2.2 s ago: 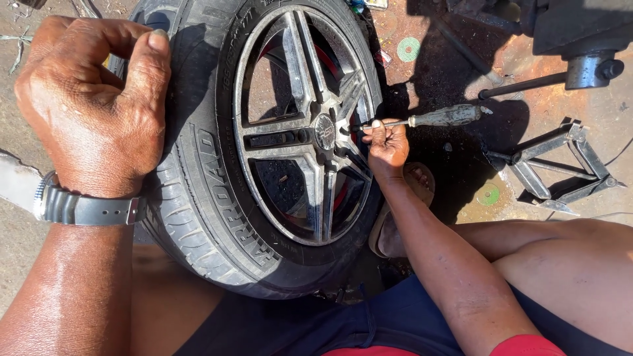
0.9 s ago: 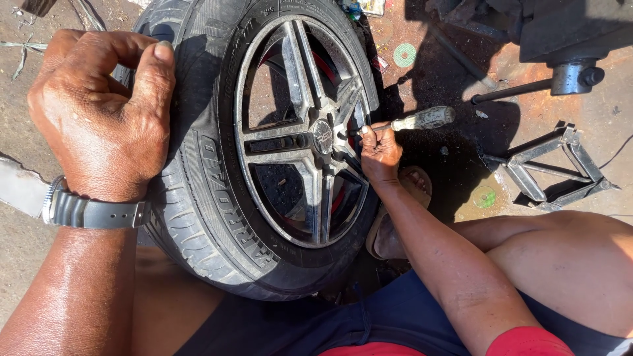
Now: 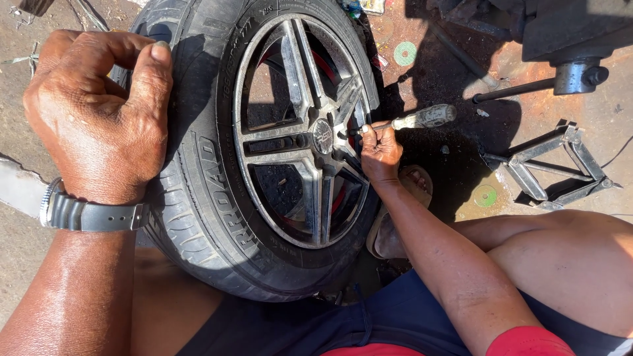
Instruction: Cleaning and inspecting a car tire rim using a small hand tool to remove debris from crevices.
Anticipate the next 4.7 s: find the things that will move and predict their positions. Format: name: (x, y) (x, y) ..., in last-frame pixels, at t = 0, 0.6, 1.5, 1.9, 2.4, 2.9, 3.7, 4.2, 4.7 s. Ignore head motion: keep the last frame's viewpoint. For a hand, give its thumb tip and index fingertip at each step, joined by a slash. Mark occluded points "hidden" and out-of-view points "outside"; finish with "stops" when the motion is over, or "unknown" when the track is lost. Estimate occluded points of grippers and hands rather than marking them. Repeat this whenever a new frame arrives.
car wheel with black tire and silver rim: (267, 138) (267, 138) (265, 139) (266, 139) (265, 140) (256, 140) (218, 135) (230, 137) (243, 139)
left hand: (156, 49)/(146, 53) (157, 49)/(147, 53) (156, 49)/(144, 54) (157, 51)/(143, 53) (154, 50)/(141, 56) (101, 63)/(111, 130) (110, 71)/(104, 78) (101, 70)/(103, 78) (94, 72)/(95, 77)

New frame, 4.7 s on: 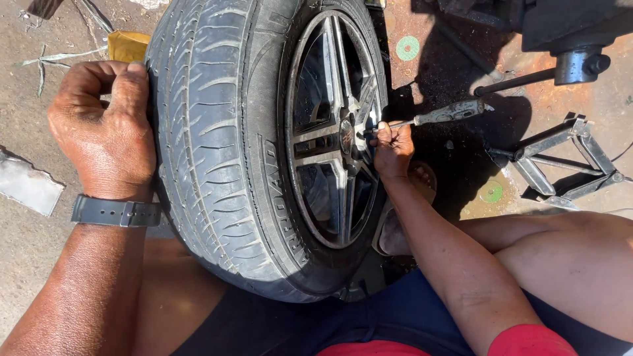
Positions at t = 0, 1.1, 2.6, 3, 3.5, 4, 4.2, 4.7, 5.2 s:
car wheel with black tire and silver rim: (270, 137) (273, 137) (280, 139) stops
left hand: (131, 71)/(131, 76) (117, 75)/(120, 86) (137, 55)/(128, 60) (160, 38)/(146, 43) (154, 38)/(137, 50) (150, 38)/(145, 52) (154, 39)/(145, 49) (150, 36)/(146, 43) (158, 35)/(144, 42)

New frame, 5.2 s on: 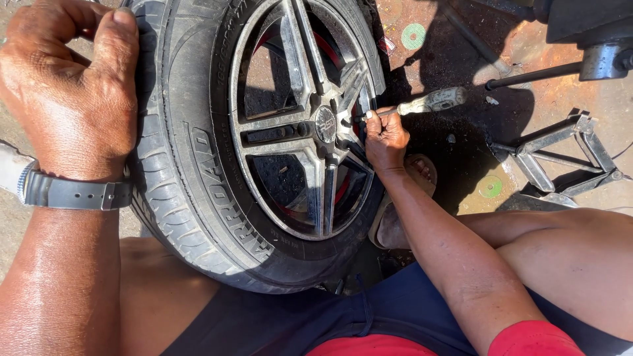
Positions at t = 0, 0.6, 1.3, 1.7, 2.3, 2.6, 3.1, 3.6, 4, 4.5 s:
car wheel with black tire and silver rim: (262, 128) (263, 127) (264, 125) (262, 123) (262, 122) (263, 121) (262, 121) (258, 123) (259, 118) (255, 138)
screwdriver with worn whitish handle: (413, 107) (414, 105) (414, 104) (413, 102) (415, 99) (416, 101) (416, 101) (420, 101) stops

